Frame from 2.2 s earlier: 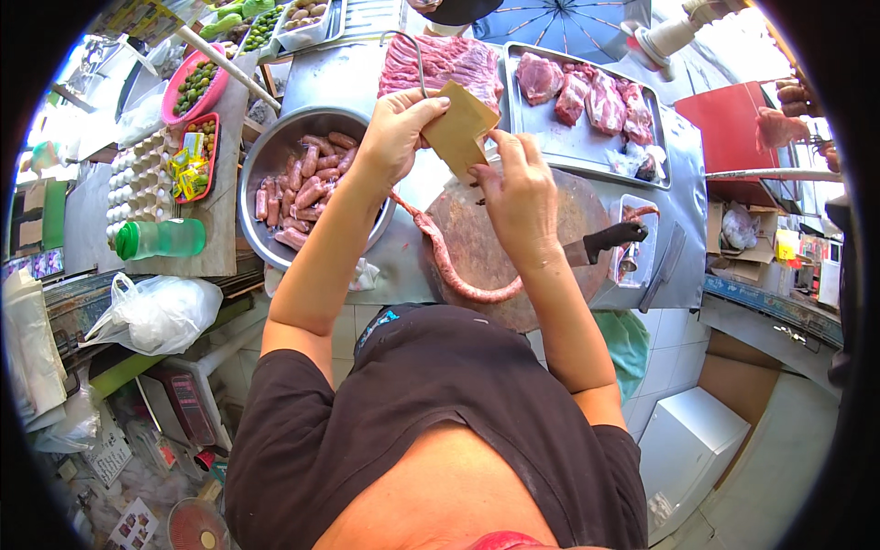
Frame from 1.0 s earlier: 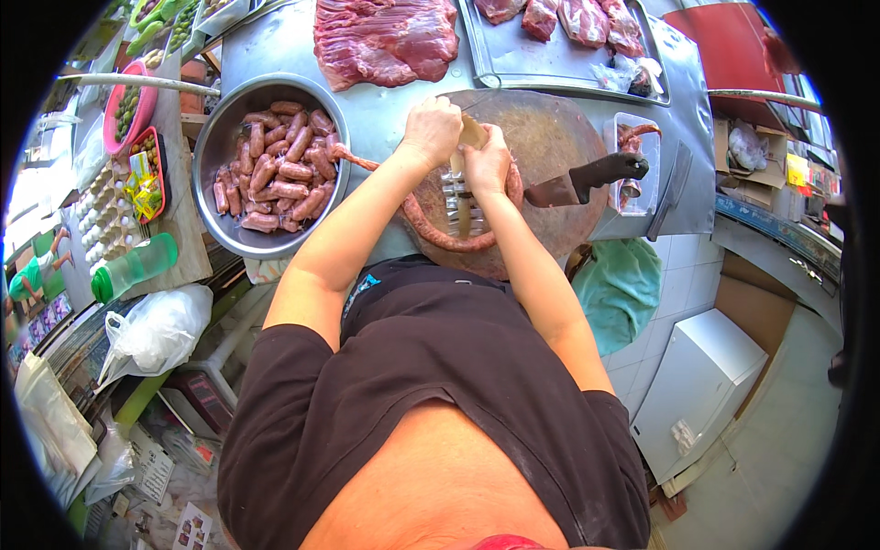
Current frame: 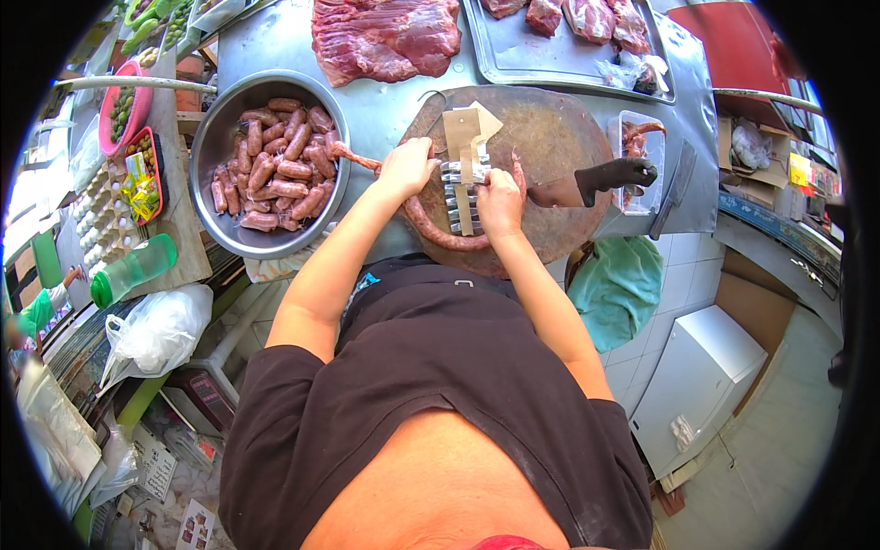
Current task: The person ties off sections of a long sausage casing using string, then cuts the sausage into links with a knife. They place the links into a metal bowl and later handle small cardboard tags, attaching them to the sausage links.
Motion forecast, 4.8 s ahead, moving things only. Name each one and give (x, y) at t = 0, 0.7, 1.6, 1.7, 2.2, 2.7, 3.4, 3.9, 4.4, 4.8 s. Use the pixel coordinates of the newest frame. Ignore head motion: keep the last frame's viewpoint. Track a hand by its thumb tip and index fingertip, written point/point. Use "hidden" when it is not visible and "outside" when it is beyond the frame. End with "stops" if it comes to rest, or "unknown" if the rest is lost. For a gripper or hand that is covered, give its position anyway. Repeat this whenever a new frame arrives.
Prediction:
long cardboard strip with small sachets: (461, 172) (385, 163) (413, 167) (415, 165) (416, 154) (418, 157) (423, 174) (423, 175) (418, 151) (401, 178)
short cardboard strip with small sachets: hidden (473, 159) (500, 146) (496, 147) hidden hidden hidden hidden (443, 185) (443, 185)
left hand: (438, 161)/(428, 155) (363, 151)/(370, 142) (401, 145)/(411, 138) (403, 144)/(413, 137) (402, 136)/(409, 130) (417, 148)/(424, 136) (427, 151)/(433, 145) (424, 146)/(432, 141) (435, 153)/(428, 131) (438, 139)/(434, 142)
right hand: (478, 186)/(486, 176) (473, 192)/(493, 165) (513, 183)/(477, 150) (516, 183)/(472, 149) (485, 199)/(485, 187) (440, 166)/(440, 147) (438, 162)/(437, 151) (426, 184)/(422, 154) (446, 147)/(441, 152) (437, 124)/(425, 122)

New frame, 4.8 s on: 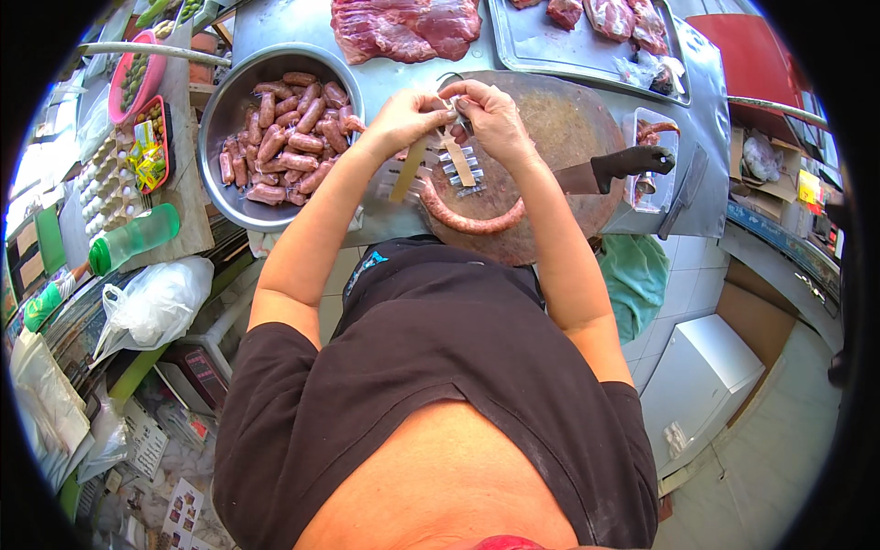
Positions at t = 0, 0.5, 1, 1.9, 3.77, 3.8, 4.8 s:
long cardboard strip with small sachets: (415, 154) (392, 142) (408, 154) (412, 165) (420, 176) (421, 175) (433, 157)
short cardboard strip with small sachets: (458, 159) (458, 159) (458, 159) (458, 159) (440, 154) (441, 153) outside
left hand: (455, 118)/(450, 122) (440, 118)/(432, 119) (434, 140)/(445, 134) (426, 139)/(447, 113) (409, 144)/(412, 114) (410, 144)/(412, 114) (353, 9)/outside
right hand: (455, 103)/(443, 100) (452, 123)/(448, 106) (459, 139)/(454, 130) (486, 124)/(475, 116) (464, 180)/(467, 162) (465, 180)/(467, 163) (466, 14)/outside

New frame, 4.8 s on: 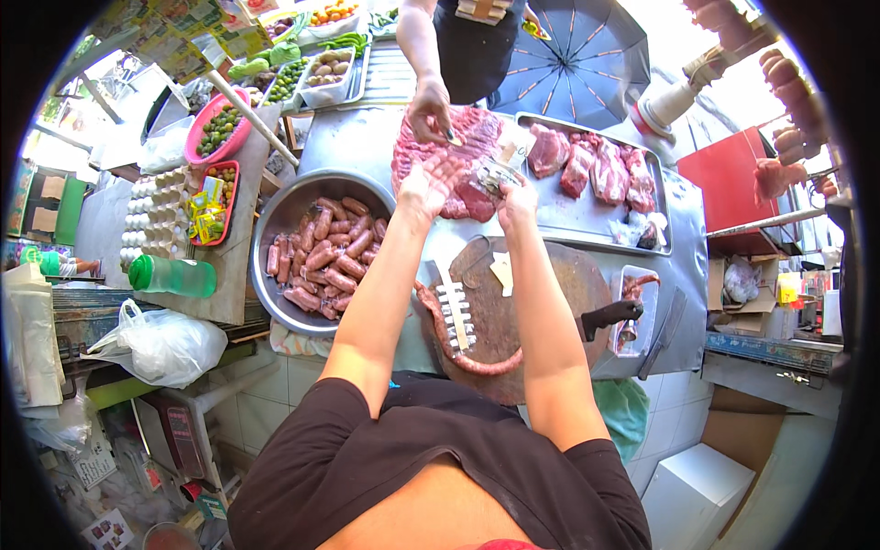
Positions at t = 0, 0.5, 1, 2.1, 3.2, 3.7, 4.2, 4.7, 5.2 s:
long cardboard strip with small sachets: (454, 308) (454, 308) (454, 308) (450, 295) (360, 412) (264, 422) (246, 491) (206, 483) (226, 470)
short cardboard strip with small sachets: (500, 168) (479, 133) (474, 127) hidden hidden hidden hidden hidden hidden
small empty cardboard tag: (503, 272) (503, 272) (503, 272) (497, 289) (467, 323) (483, 305) hidden hidden hidden
coin: hidden (443, 176) (399, 284) hidden hidden hidden hidden hidden hidden
left hand: (415, 159)/(444, 156) (414, 155)/(450, 151) (397, 265)/(411, 264) (440, 271)/(442, 268) (327, 404)/(331, 402) (261, 417)/(262, 411) (246, 487)/(253, 488) (211, 488)/(214, 481) (229, 479)/(232, 473)
right hand: (499, 184)/(509, 166) (483, 145)/(486, 130) (483, 128)/(479, 122) (495, 273)/(499, 265) (462, 307)/(464, 298) (496, 293)/(496, 282) (291, 280)/(290, 272) (54, 388)/(42, 354) (40, 325)/(34, 322)

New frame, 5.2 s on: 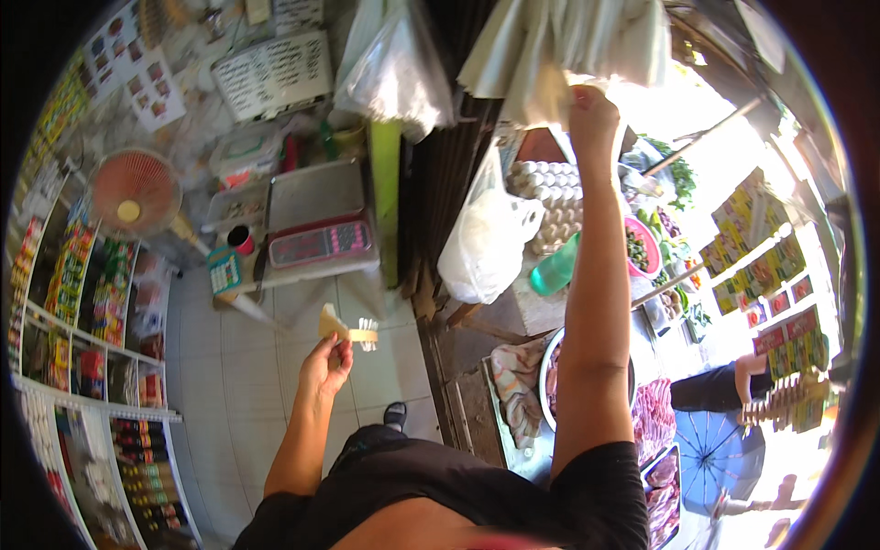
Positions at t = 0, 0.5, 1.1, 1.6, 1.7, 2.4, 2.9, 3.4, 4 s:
long cardboard strip with small sachets: (349, 331) (368, 337) (367, 335) (368, 336) (365, 337) (339, 344) (354, 330) (385, 333) (434, 361)
thin translucent plastic bag: hidden hidden hidden hidden hidden (544, 87) (582, 137) (584, 309) (658, 412)
left hand: (331, 333)/(337, 334) (339, 333)/(345, 336) (339, 331)/(346, 336) (338, 332)/(344, 338) (339, 332)/(344, 337) (321, 343)/(328, 348) (336, 326)/(341, 331) (366, 323)/(371, 330) (418, 350)/(421, 358)
right hand: (576, 104)/(570, 88) (646, 62)/(651, 57) (643, 56)/(652, 47) (636, 320)/(430, 144) (589, 524)/(304, 277) (553, 92)/(561, 94) (571, 142)/(569, 140) (632, 358)/(635, 354) (651, 427)/(659, 426)

